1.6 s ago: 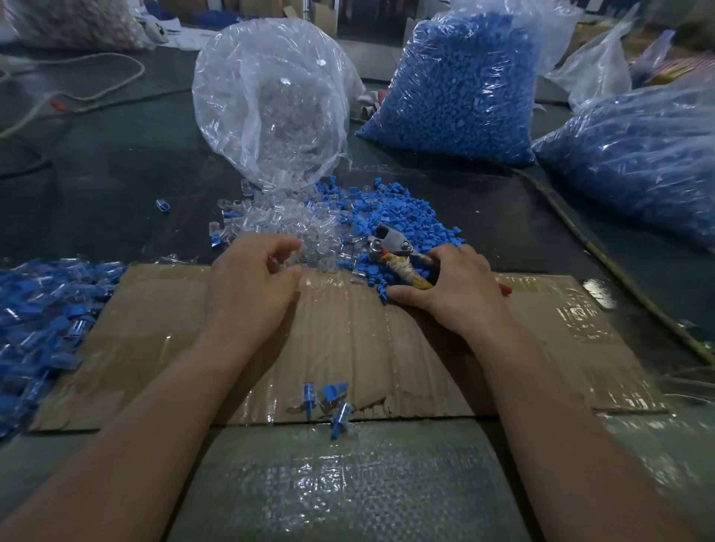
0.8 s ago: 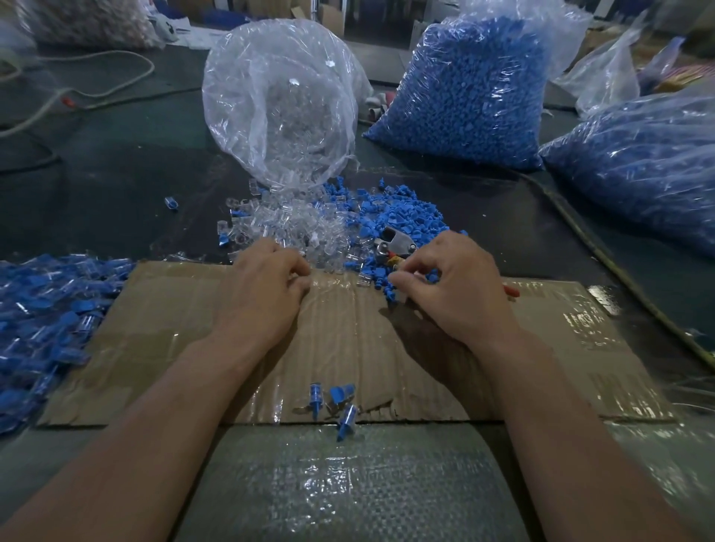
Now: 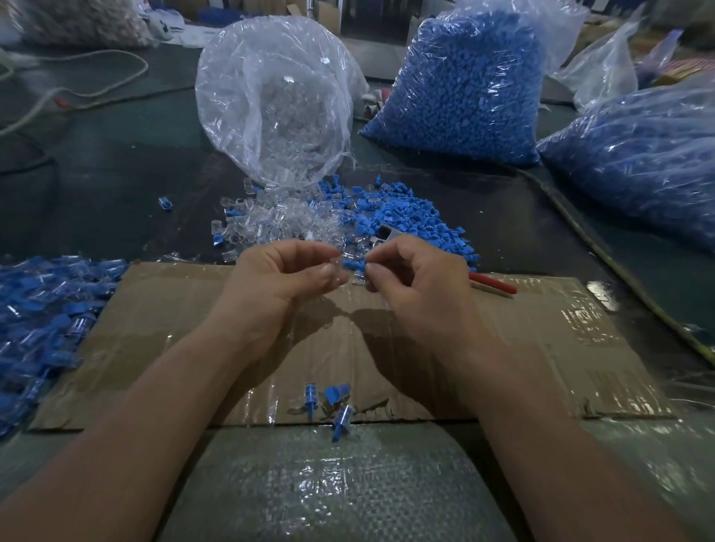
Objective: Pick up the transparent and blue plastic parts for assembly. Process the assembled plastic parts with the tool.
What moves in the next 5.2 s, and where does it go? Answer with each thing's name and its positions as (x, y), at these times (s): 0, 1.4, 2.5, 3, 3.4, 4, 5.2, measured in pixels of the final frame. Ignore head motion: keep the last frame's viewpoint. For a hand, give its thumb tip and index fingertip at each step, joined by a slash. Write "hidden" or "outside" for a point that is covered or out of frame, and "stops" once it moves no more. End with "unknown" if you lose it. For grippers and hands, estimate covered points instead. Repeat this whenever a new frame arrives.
pliers with red and yellow-wrapped handles: (430, 264) (430, 264) (430, 264) (416, 267) (414, 245) (374, 259) (369, 268)
small blue and clear plastic part: (353, 266) (349, 280) (344, 279) (340, 274) (329, 262) (311, 239) (315, 244)
left hand: (336, 277)/(343, 261) (354, 294)/(356, 282) (340, 291)/(341, 283) (336, 288)/(337, 281) (327, 272)/(323, 262) (312, 246)/(306, 236) (320, 250)/(316, 242)
right hand: (364, 266)/(357, 260) (338, 296)/(353, 271) (356, 287)/(372, 234) (393, 300)/(432, 258) (430, 273)/(426, 238) (391, 286)/(382, 251) (374, 297)/(373, 276)

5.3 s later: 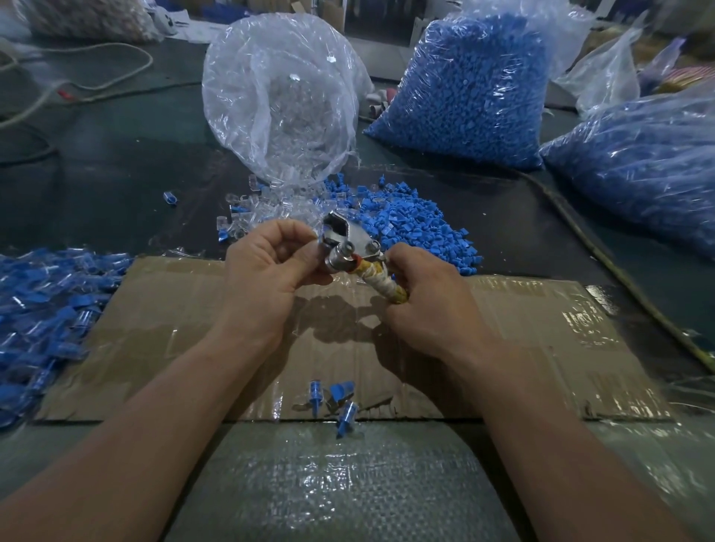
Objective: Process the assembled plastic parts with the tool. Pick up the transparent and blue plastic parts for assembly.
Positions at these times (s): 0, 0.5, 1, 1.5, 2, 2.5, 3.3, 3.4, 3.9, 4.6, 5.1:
pliers with red and yellow-wrapped handles: (374, 267) (417, 243) (428, 261) (428, 265) (435, 258) stops
small blue and clear plastic part: (321, 242) (346, 264) (358, 388) (360, 415) stops
small blue and clear plastic part: hidden hidden hidden hidden hidden hidden hidden (389, 267) (370, 267) (355, 263) (344, 273)
left hand: (327, 249)/(323, 239) (340, 271)/(334, 262) (371, 383)/(377, 375) (299, 255)/(295, 244) (278, 264)/(281, 254) (335, 292)/(339, 283) (329, 287)/(337, 282) (329, 286)/(337, 282) (331, 282)/(333, 277) (347, 280)/(350, 252) (341, 277)/(336, 257)
right hand: (377, 297)/(377, 272) (416, 272)/(425, 251) (400, 280)/(444, 262) (394, 283)/(439, 260) (395, 264)/(414, 230) (371, 276)/(371, 258) (376, 267)/(379, 254) (379, 271)/(375, 251) (361, 274)/(359, 255) (363, 269)/(356, 251) (345, 279)/(346, 273)

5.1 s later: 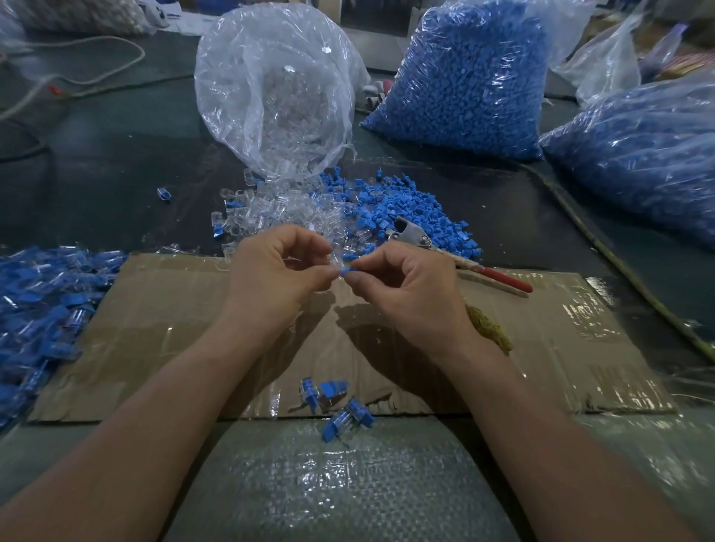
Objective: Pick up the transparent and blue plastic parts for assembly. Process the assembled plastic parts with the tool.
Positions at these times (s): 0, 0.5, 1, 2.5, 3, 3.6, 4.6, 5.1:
pliers with red and yellow-wrapped handles: (436, 251) (436, 251) (436, 251) (436, 251) (436, 251) (436, 251) (425, 260) (418, 238)
small blue and clear plastic part: (342, 268) (349, 268) (349, 268) (348, 270) (353, 270) (351, 272) (345, 263) (334, 252)
left hand: (339, 272)/(334, 252) (348, 276)/(348, 258) (348, 274)/(349, 258) (348, 279)/(347, 269) (350, 280)/(346, 272) (349, 283)/(345, 275) (341, 274)/(338, 266) (330, 260)/(328, 256)
right hand: (343, 275)/(345, 268) (353, 268)/(353, 269) (347, 268)/(351, 274) (349, 276)/(343, 242) (351, 279)/(342, 253) (351, 276)/(344, 252) (403, 287)/(439, 255) (437, 270)/(424, 237)

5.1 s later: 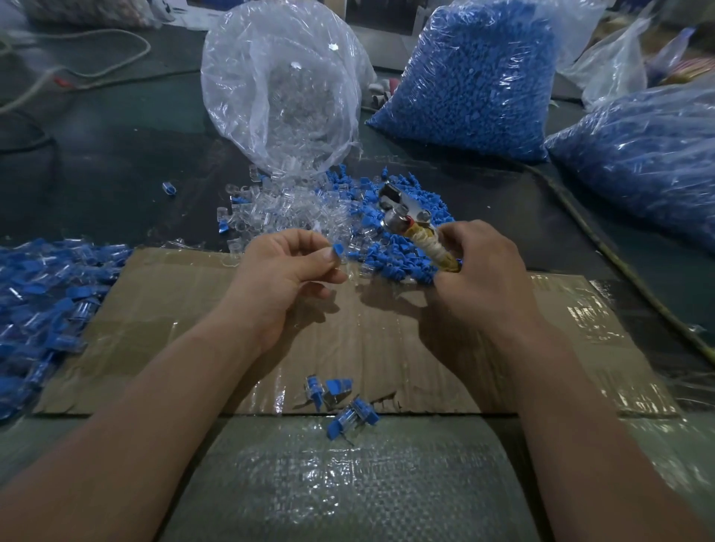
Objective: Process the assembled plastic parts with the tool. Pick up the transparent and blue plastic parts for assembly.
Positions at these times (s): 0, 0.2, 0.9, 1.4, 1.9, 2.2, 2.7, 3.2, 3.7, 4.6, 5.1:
pliers with red and yellow-wrapped handles: (423, 237) (397, 247) (384, 259) (385, 264) (380, 266) (384, 260) (410, 255) (414, 260) (417, 264) (414, 251) (414, 251)
small blue and clear plastic part: (338, 249) (331, 239) (328, 236) (329, 239) (325, 239) (330, 239) (369, 343) (353, 370) stops
left hand: (335, 258)/(334, 253) (328, 244)/(327, 239) (329, 241)/(329, 237) (328, 245)/(330, 241) (326, 247)/(328, 241) (325, 244)/(326, 241) (366, 339)/(379, 329) (347, 275)/(347, 274) (313, 260)/(312, 240) (327, 251)/(328, 232) (319, 268)/(331, 239)
right hand: (441, 269)/(429, 237) (409, 275)/(401, 241) (383, 285)/(383, 252) (385, 289)/(384, 266) (383, 290)/(383, 273) (388, 283)/(386, 252) (381, 276)/(420, 249) (382, 282)/(424, 252) (378, 282)/(423, 250) (381, 269)/(378, 243) (388, 268)/(387, 247)

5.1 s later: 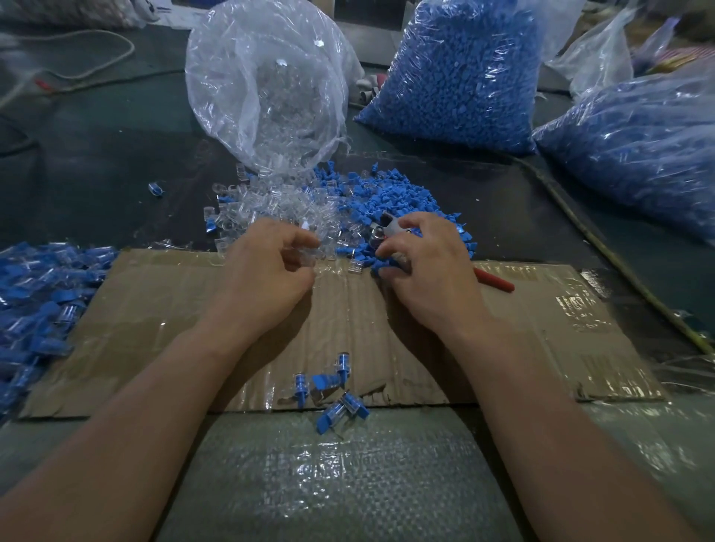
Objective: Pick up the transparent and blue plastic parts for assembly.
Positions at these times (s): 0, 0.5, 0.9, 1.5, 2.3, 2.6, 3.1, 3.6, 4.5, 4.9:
small blue and clear plastic part: hidden hidden hidden hidden (354, 250) (349, 257) (343, 256) (347, 259) (346, 267) (351, 273)
left hand: (309, 265)/(320, 235) (339, 282)/(334, 271) (332, 278)/(339, 259) (363, 303)/(375, 272) (344, 265)/(346, 249) (351, 272)/(350, 257) (350, 268)/(350, 252) (347, 267)/(355, 254) (345, 278)/(344, 266) (348, 283)/(351, 275)
right hand: (378, 263)/(376, 242) (374, 267)/(372, 259) (366, 255)/(366, 256) (384, 240)/(376, 230) (362, 244)/(357, 224) (348, 255)/(347, 250) (343, 265)/(340, 243) (346, 270)/(343, 252) (341, 281)/(334, 250) (343, 279)/(344, 260)

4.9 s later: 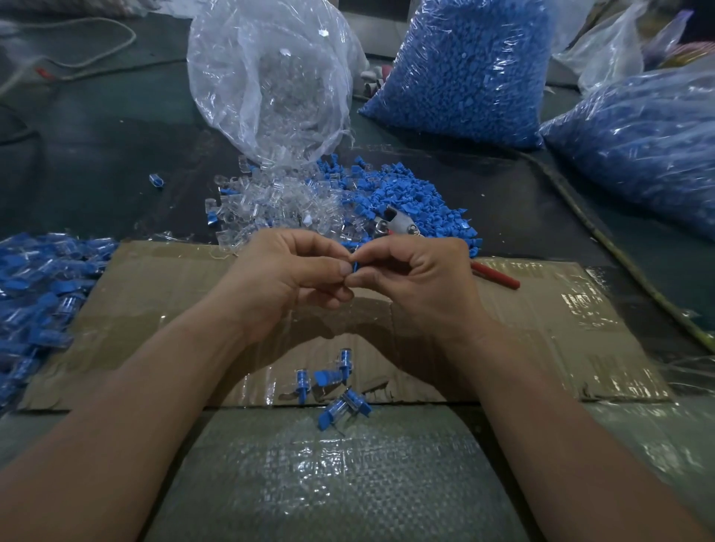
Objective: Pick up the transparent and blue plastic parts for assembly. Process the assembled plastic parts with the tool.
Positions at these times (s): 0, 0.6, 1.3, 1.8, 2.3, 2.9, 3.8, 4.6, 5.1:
pliers with red and yellow-wrapped handles: (404, 228) (404, 228) (404, 228) (416, 251) (418, 223) (379, 245) (372, 252) (393, 245) (405, 249)
small blue and clear plastic part: (353, 267) (352, 263) (344, 255) (343, 254) (330, 242) (319, 223) (316, 226) (355, 332) (354, 372)
left hand: (350, 278)/(353, 269) (348, 277)/(349, 265) (341, 266)/(339, 256) (339, 263)/(339, 256) (325, 250)/(326, 242) (322, 229)/(321, 221) (322, 231)/(318, 224) (347, 330)/(355, 320) (355, 280)/(345, 286)
right hand: (346, 273)/(347, 254) (348, 269)/(346, 246) (388, 249)/(410, 209) (401, 288)/(431, 249) (436, 256)/(425, 224) (387, 271)/(387, 244) (378, 278)/(369, 248) (373, 271)/(407, 228) (376, 271)/(419, 241)

